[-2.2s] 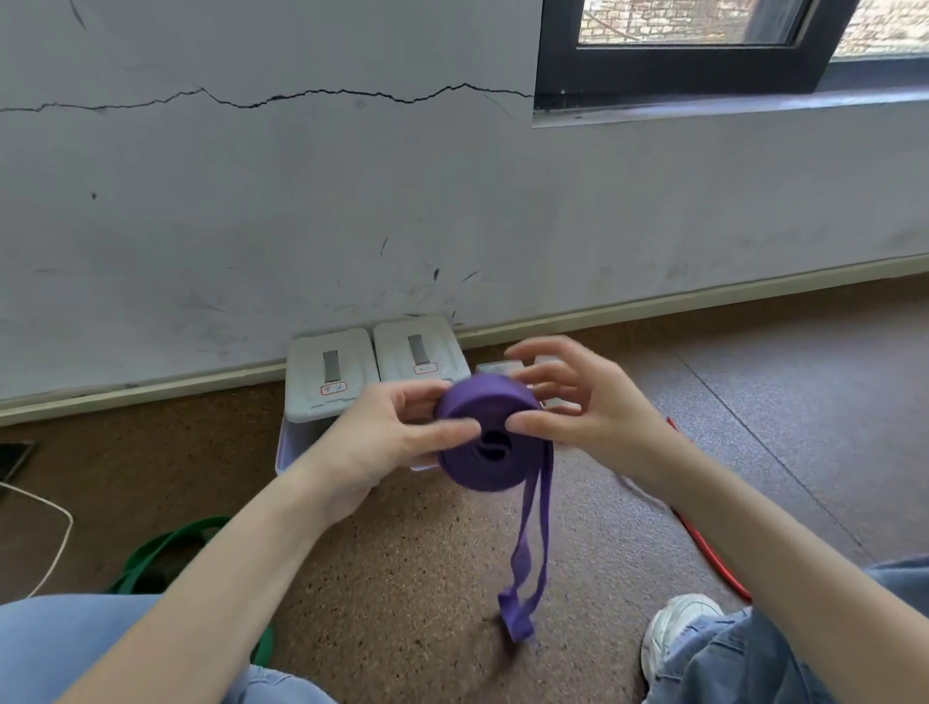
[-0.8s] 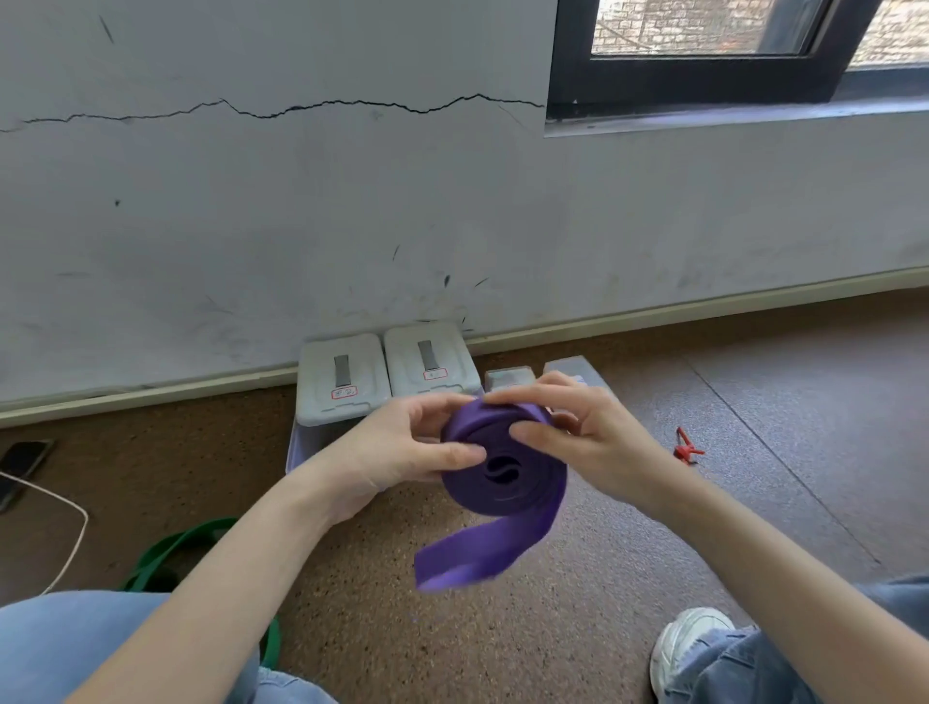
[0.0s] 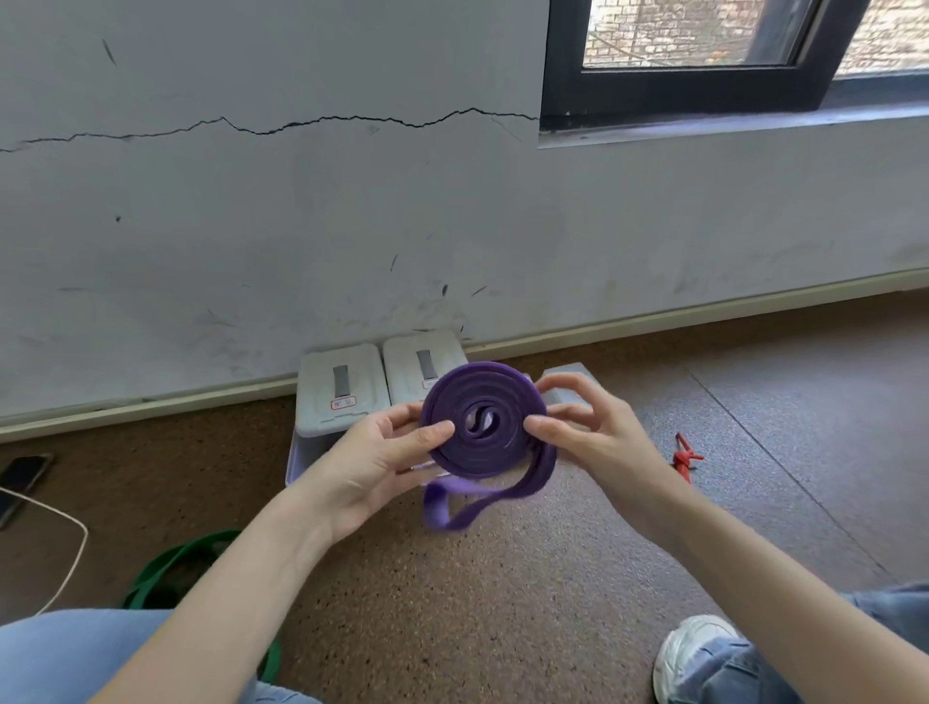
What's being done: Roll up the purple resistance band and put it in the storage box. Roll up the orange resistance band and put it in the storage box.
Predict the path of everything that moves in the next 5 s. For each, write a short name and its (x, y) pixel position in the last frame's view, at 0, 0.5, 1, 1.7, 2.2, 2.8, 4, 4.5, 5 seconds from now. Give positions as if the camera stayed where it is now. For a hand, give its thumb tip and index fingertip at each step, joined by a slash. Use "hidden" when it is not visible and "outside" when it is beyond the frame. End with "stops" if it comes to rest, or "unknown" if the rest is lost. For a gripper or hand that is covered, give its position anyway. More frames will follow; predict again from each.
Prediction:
purple resistance band: (483, 421) (464, 412) (503, 470) (513, 497) (475, 460) (446, 434) (439, 440) (451, 439) (451, 439)
orange resistance band: (684, 460) (684, 460) (684, 460) (684, 460) (684, 460) (684, 460) (684, 460) (684, 481) (645, 463)
left hand: (453, 429)/(457, 406) (446, 392)/(459, 384) (495, 473)/(503, 434) (484, 464)/(491, 441) (461, 428)/(462, 438) (418, 441)/(408, 427) (416, 454)/(409, 431) (565, 516)/(570, 497) (553, 496)/(551, 491)
right hand: (524, 419)/(523, 392) (516, 422)/(520, 398) (518, 410)/(490, 399) (528, 437)/(500, 420) (451, 523)/(501, 408) (433, 451)/(456, 423) (450, 436)/(457, 425) (652, 513)/(677, 487) (601, 515)/(615, 506)

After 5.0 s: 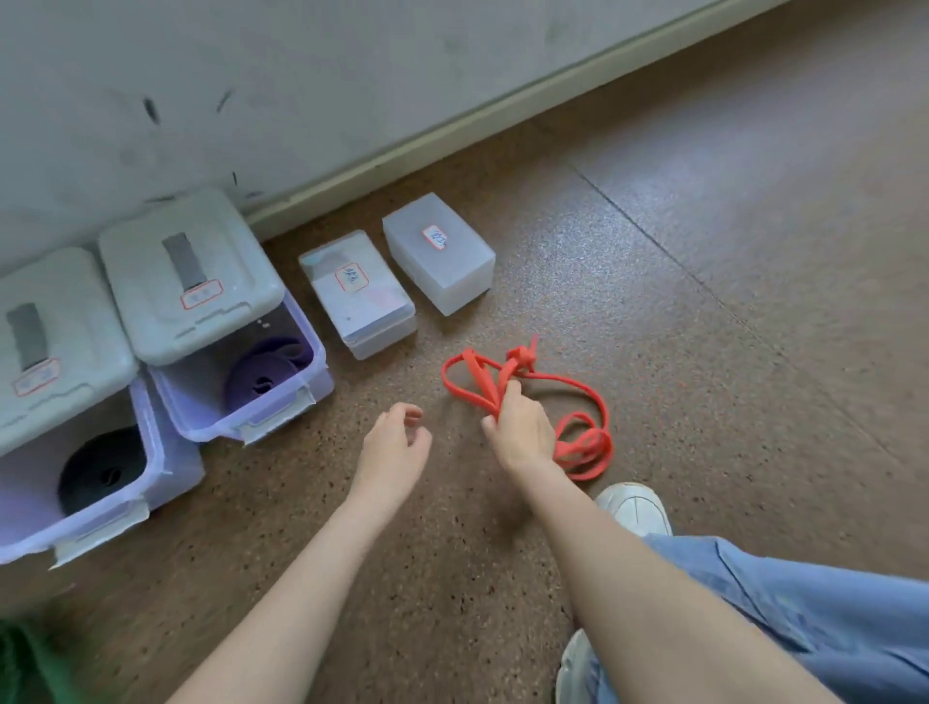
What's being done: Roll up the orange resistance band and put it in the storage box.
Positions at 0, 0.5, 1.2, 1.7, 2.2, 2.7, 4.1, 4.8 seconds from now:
orange resistance band: (531, 404) (306, 460) (315, 444) (200, 543) (173, 543) (283, 542) (287, 522) (296, 418)
left hand: (422, 423)/(420, 411) (229, 509)/(193, 446) outside outside unknown
right hand: (493, 413)/(508, 394) (243, 460)/(246, 498) unknown

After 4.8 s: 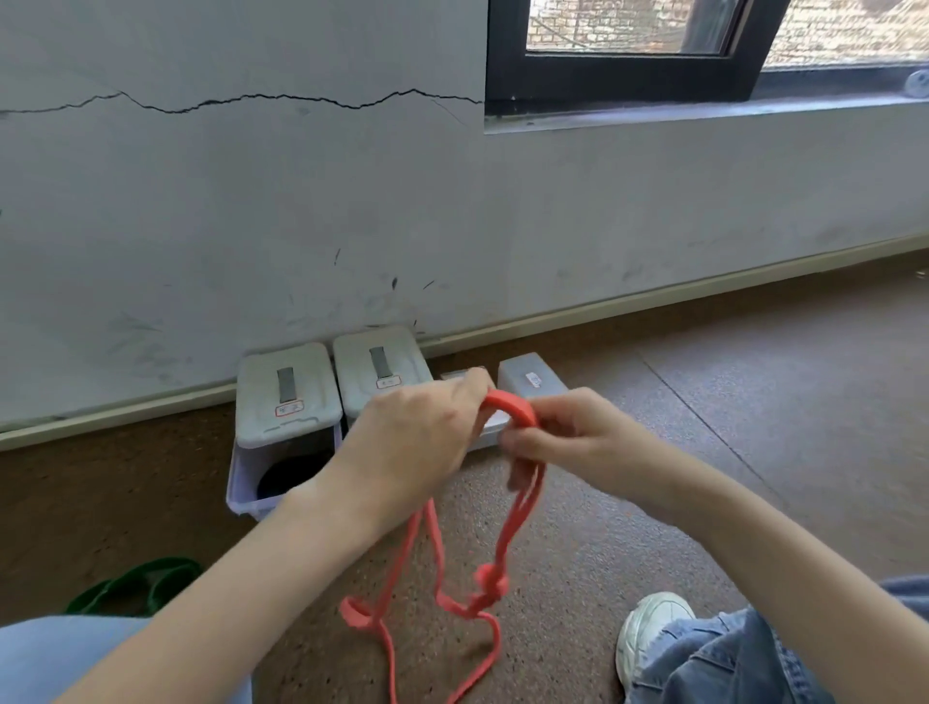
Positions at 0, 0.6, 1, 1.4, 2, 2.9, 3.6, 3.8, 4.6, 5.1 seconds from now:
orange resistance band: (501, 421) (476, 356) (502, 430) (499, 427) (513, 434) (544, 435) (528, 460) (520, 460) (531, 451) (523, 478)
left hand: (486, 413)/(464, 420) (450, 328)/(433, 342) (491, 450)/(481, 450) (491, 391)/(480, 406) (503, 433)/(481, 456) (482, 459)/(457, 484) (478, 419)/(479, 432) (493, 439)/(490, 444) (493, 468)/(502, 463) (492, 509)/(507, 502)
right hand: (498, 440)/(497, 455) (533, 467)/(519, 451) (534, 380)/(545, 404) (498, 475)/(490, 460) (518, 490)/(508, 477) (565, 469)/(561, 475) (524, 486)/(517, 436) (502, 460)/(504, 430) (516, 440)/(505, 435) (497, 510)/(497, 477)

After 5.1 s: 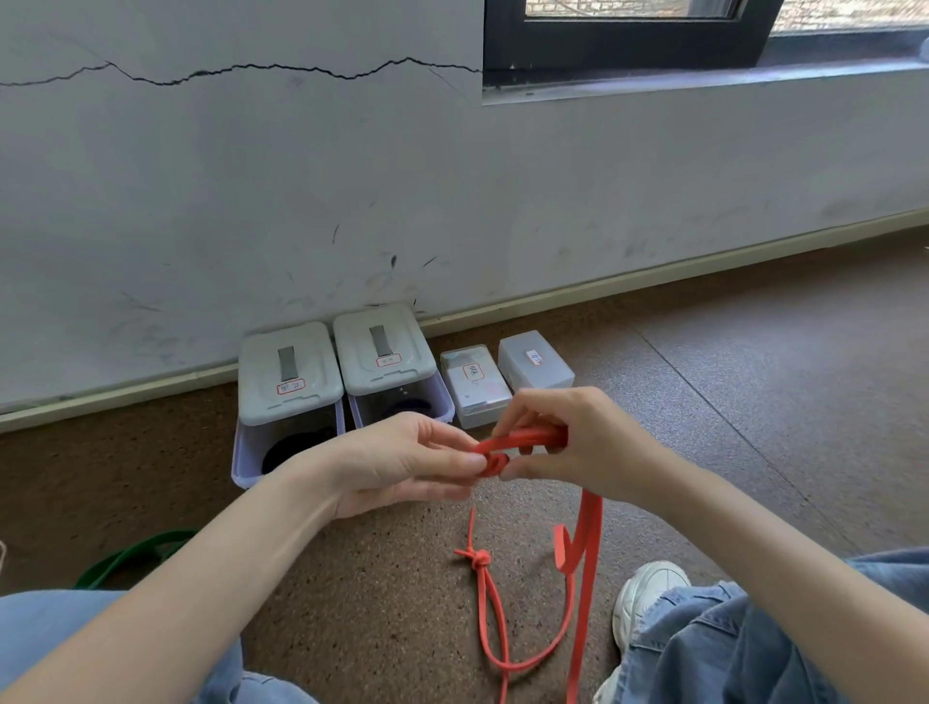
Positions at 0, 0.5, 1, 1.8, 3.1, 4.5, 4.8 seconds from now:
orange resistance band: (520, 443) (499, 429) (503, 430) (499, 436) (471, 375) (486, 409) (453, 362)
left hand: (488, 473)/(503, 466) (496, 432)/(500, 429) (500, 455)/(498, 433) (503, 455)/(498, 437) (477, 382)/(474, 368) (497, 415)/(497, 400) (459, 363)/(462, 356)
right hand: (494, 475)/(493, 442) (496, 448)/(494, 412) (503, 434)/(473, 421) (496, 431)/(478, 418) (488, 410)/(506, 387) (513, 377)/(509, 356) (511, 381)/(518, 364)

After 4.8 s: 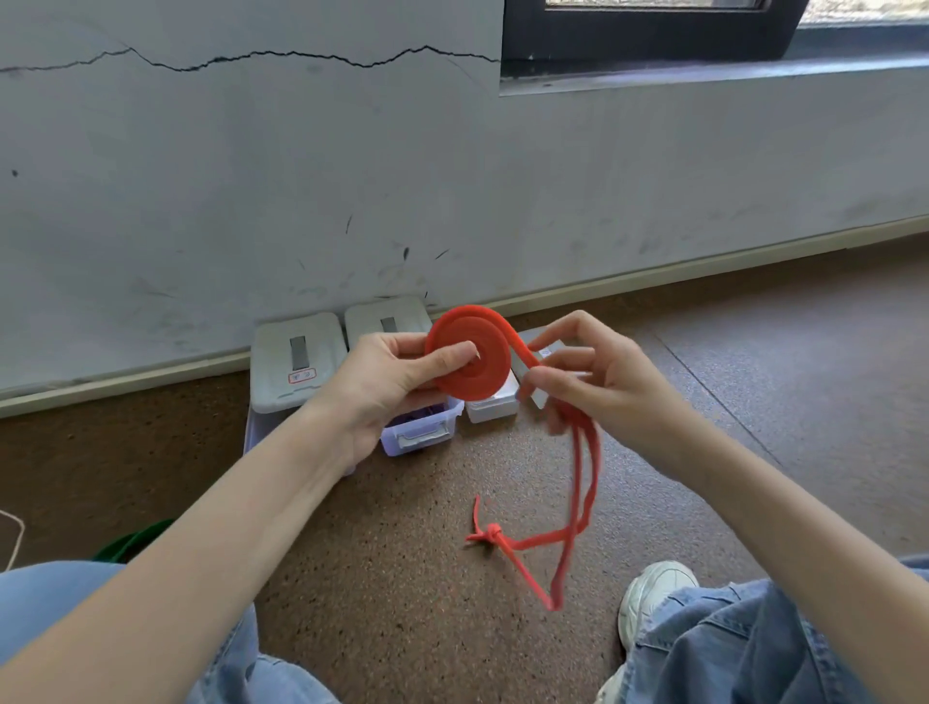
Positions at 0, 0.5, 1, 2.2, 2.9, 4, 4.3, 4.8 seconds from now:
orange resistance band: (469, 353) (530, 427) (496, 383) (489, 460) (465, 401) (465, 413) (443, 393) (469, 396)
left hand: (475, 354)/(477, 348) (506, 440)/(518, 412) (474, 393)/(483, 366) (504, 407)/(504, 416) (453, 356)/(458, 372) (486, 364)/(483, 365) (470, 338)/(475, 349) (461, 342)/(469, 348)
right hand: (526, 374)/(534, 357) (521, 387)/(493, 383) (543, 368)/(553, 358) (510, 435)/(502, 412) (504, 439)/(515, 416) (505, 422)/(513, 392) (503, 419)/(510, 392) (511, 417)/(522, 397)

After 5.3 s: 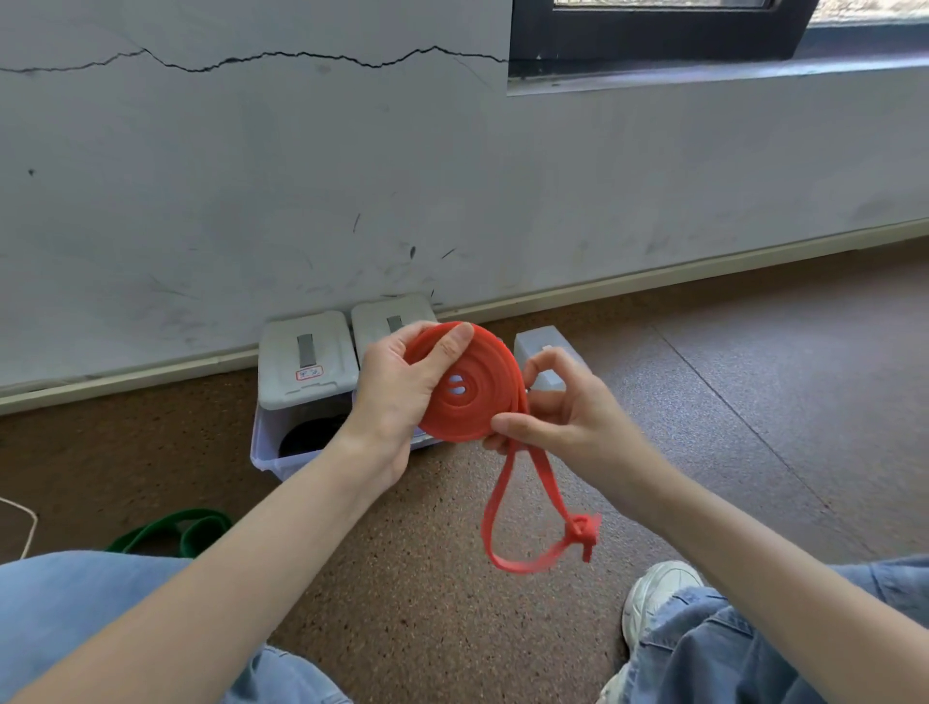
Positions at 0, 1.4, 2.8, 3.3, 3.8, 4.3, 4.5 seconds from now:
orange resistance band: (462, 383) (470, 446) (461, 406) (458, 400) (473, 413) (483, 454) (483, 432)
left hand: (472, 327)/(474, 335) (526, 394)/(516, 384) (470, 350)/(476, 357) (466, 339)/(468, 347) (479, 354)/(479, 362) (511, 388)/(516, 385) (496, 369)/(502, 370)
right hand: (494, 424)/(522, 394) (512, 428)/(520, 401) (525, 408)/(525, 389) (521, 405)/(527, 386) (515, 415)/(526, 386) (523, 420)/(529, 402) (544, 420)/(529, 396)

